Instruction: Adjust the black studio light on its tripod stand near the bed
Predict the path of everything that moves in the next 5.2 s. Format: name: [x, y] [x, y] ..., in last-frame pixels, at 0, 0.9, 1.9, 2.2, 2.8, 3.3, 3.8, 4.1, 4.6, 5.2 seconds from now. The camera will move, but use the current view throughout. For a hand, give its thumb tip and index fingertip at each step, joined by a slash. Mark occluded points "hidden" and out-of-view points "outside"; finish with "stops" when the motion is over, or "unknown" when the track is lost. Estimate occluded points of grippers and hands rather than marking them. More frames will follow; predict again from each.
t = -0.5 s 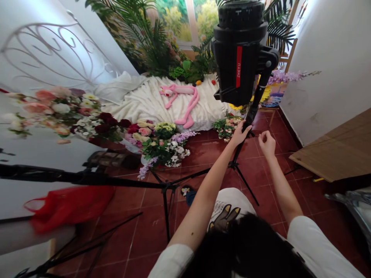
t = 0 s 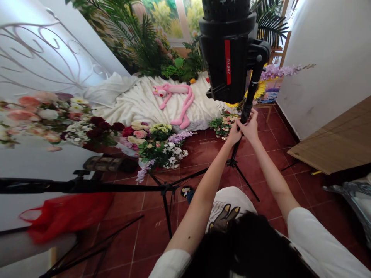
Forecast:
black studio light with red stripe on stand: [229, 53] [228, 33] [228, 22] [227, 20] [225, 21] [227, 25] [228, 27] [226, 27] [235, 22] hidden
left hand: [247, 124]/[245, 117] [244, 123]/[245, 121] [244, 121]/[244, 120] [244, 122]/[244, 120] [245, 122]/[245, 123] [245, 122]/[245, 124] [245, 122]/[246, 123] [244, 122]/[246, 121] [203, 151]/[205, 153] [83, 192]/[74, 193]
right hand: [237, 120]/[246, 111] [239, 100]/[243, 96] [246, 136]/[254, 139] [251, 128]/[251, 140] [251, 130]/[252, 141] [245, 129]/[251, 139] [246, 126]/[252, 138] [246, 127]/[250, 138] [230, 142]/[233, 150] [139, 167]/[156, 169]

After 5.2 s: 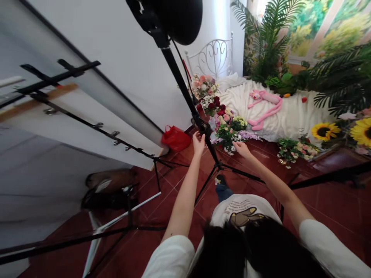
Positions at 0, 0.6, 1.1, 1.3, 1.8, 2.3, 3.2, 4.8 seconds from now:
black studio light with round reflector on stand: [175, 68] [177, 69] [179, 69] [179, 69] [180, 69] [181, 68] [178, 65] [170, 54]
left hand: [202, 135]/[198, 133] [202, 128]/[200, 127] [202, 128]/[200, 127] [202, 129]/[200, 127] [202, 128]/[201, 127] [202, 128]/[200, 127] [199, 124]/[200, 124] [189, 106]/[192, 104]

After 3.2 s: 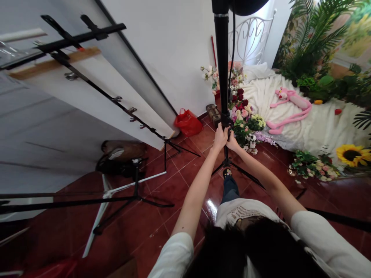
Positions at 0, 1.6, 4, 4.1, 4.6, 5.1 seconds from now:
black studio light with round reflector on stand: [223, 53] [227, 30] [221, 36] [221, 36] [222, 54] [217, 51]
left hand: [228, 126]/[226, 125] [226, 108]/[227, 104] [225, 124]/[228, 125] [225, 124]/[228, 125] [226, 124]/[229, 125] [226, 123]/[228, 120]

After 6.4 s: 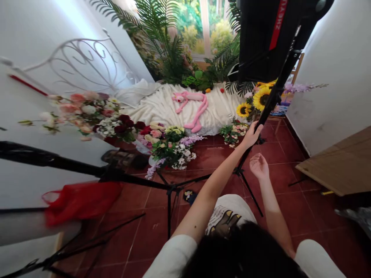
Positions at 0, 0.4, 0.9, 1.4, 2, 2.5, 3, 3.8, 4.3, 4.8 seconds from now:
black studio light with red stripe on stand: [270, 37] [266, 39] [266, 38] [261, 43] [260, 43] [261, 39] [259, 47] [254, 70] stops
right hand: [258, 155]/[261, 154] [263, 140]/[264, 145] [261, 138]/[261, 140] [260, 138]/[261, 142] [263, 145]/[263, 143] [265, 100]/[271, 91] [262, 103]/[262, 99] [255, 119]/[260, 116] [255, 134]/[258, 128] [259, 146]/[262, 138]

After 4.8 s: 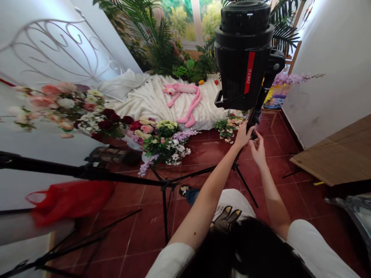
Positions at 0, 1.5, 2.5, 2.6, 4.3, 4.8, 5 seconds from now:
left hand: [254, 126]/[252, 123] [254, 126]/[252, 124] [244, 134]/[242, 129] [230, 145]/[228, 142] [47, 168]/[73, 164] stops
right hand: [251, 141]/[254, 132] [253, 135]/[259, 139] [253, 132]/[260, 135] [255, 130]/[259, 135] [54, 159]/[83, 163] unknown

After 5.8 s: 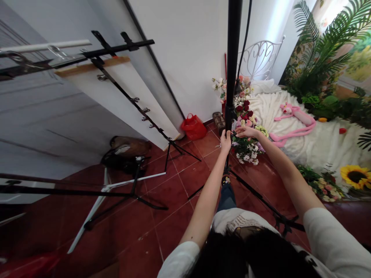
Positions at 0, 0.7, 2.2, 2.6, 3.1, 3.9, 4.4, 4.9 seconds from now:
black studio light with round reflector on stand: [232, 50] [233, 51] [232, 70] [233, 71] [233, 70] [235, 72] [236, 71] [236, 68]
left hand: [228, 129]/[231, 133] [228, 129]/[231, 132] [233, 138]/[229, 132] stops
right hand: [237, 138]/[236, 133] [234, 136]/[233, 128] [223, 124]/[225, 120] [223, 124]/[225, 121] [230, 142]/[231, 125] [234, 130]/[235, 130] [232, 131]/[236, 131] unknown

